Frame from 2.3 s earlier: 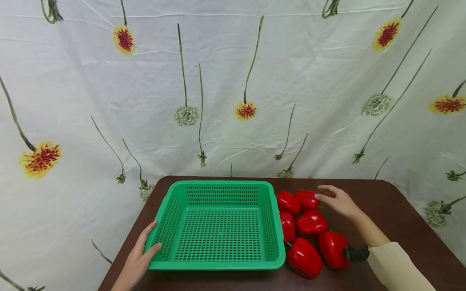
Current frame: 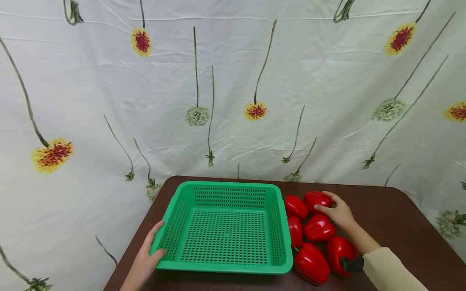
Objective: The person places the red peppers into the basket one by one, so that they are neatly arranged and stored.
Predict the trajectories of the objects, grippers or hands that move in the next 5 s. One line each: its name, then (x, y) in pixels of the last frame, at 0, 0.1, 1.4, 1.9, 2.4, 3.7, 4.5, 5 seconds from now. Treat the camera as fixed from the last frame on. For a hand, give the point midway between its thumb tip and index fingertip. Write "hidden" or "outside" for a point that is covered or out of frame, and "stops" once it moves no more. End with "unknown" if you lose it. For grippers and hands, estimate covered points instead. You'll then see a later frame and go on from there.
red bell pepper: (317, 201) (319, 201) (285, 191) (263, 185) (242, 185) (212, 194) (213, 211) (213, 211)
right hand: (310, 199) (311, 197) (280, 186) (260, 180) (239, 179) (206, 187) (202, 205) (203, 206)

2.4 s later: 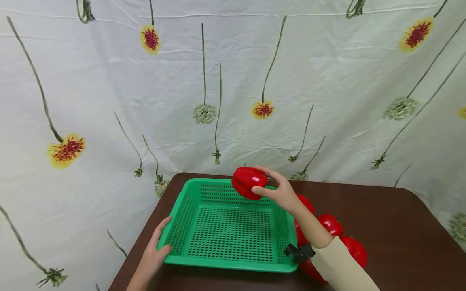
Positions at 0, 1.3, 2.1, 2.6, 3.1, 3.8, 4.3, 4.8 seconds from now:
red bell pepper: (249, 183) (218, 192) (219, 208) stops
right hand: (246, 177) (213, 184) (209, 202) (210, 203) (210, 200) (234, 197) (259, 198) (290, 204)

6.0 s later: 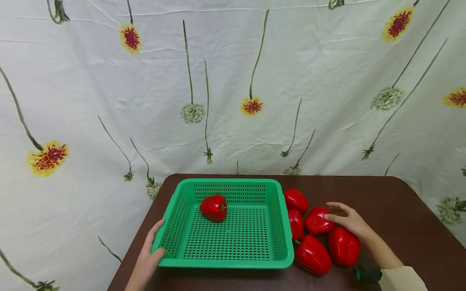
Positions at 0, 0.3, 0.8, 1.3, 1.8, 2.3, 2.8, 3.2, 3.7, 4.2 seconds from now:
red bell pepper: (319, 221) (319, 220) (318, 221) (324, 212) (323, 207) (316, 205) (303, 205) (289, 207) (269, 215) (246, 220)
right hand: (316, 209) (313, 211) (310, 212) (318, 205) (317, 200) (308, 197) (298, 197) (285, 198) (264, 204) (241, 209)

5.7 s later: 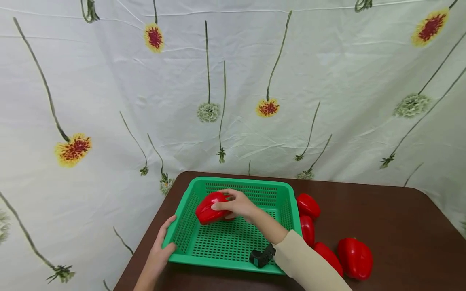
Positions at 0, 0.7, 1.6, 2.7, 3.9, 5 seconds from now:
red bell pepper: (213, 208) (218, 232) stops
right hand: (207, 199) (205, 216) (207, 210) (244, 203) (302, 221) (357, 234)

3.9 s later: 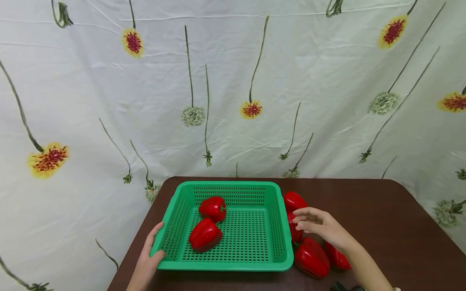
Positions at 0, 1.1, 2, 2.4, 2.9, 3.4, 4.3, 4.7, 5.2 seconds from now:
red bell pepper: (337, 255) (337, 255) (336, 249) (338, 247) (338, 238) (330, 232) (308, 232) (295, 230) (281, 232)
right hand: (288, 218) (341, 227) (324, 238) (327, 237) (328, 228) (319, 221) (297, 221) (284, 221) (270, 223)

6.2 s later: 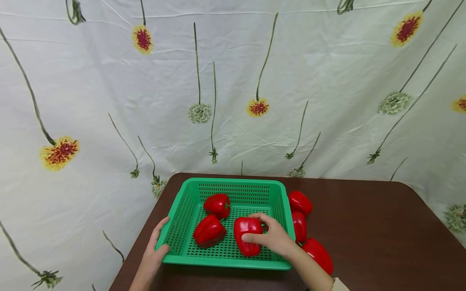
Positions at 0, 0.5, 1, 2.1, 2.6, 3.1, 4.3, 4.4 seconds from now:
red bell pepper: (248, 236) (233, 238) (228, 239) (225, 242) (230, 243) stops
right hand: (237, 224) (222, 228) (218, 231) (218, 235) (223, 230) (226, 221) (279, 189) (282, 187)

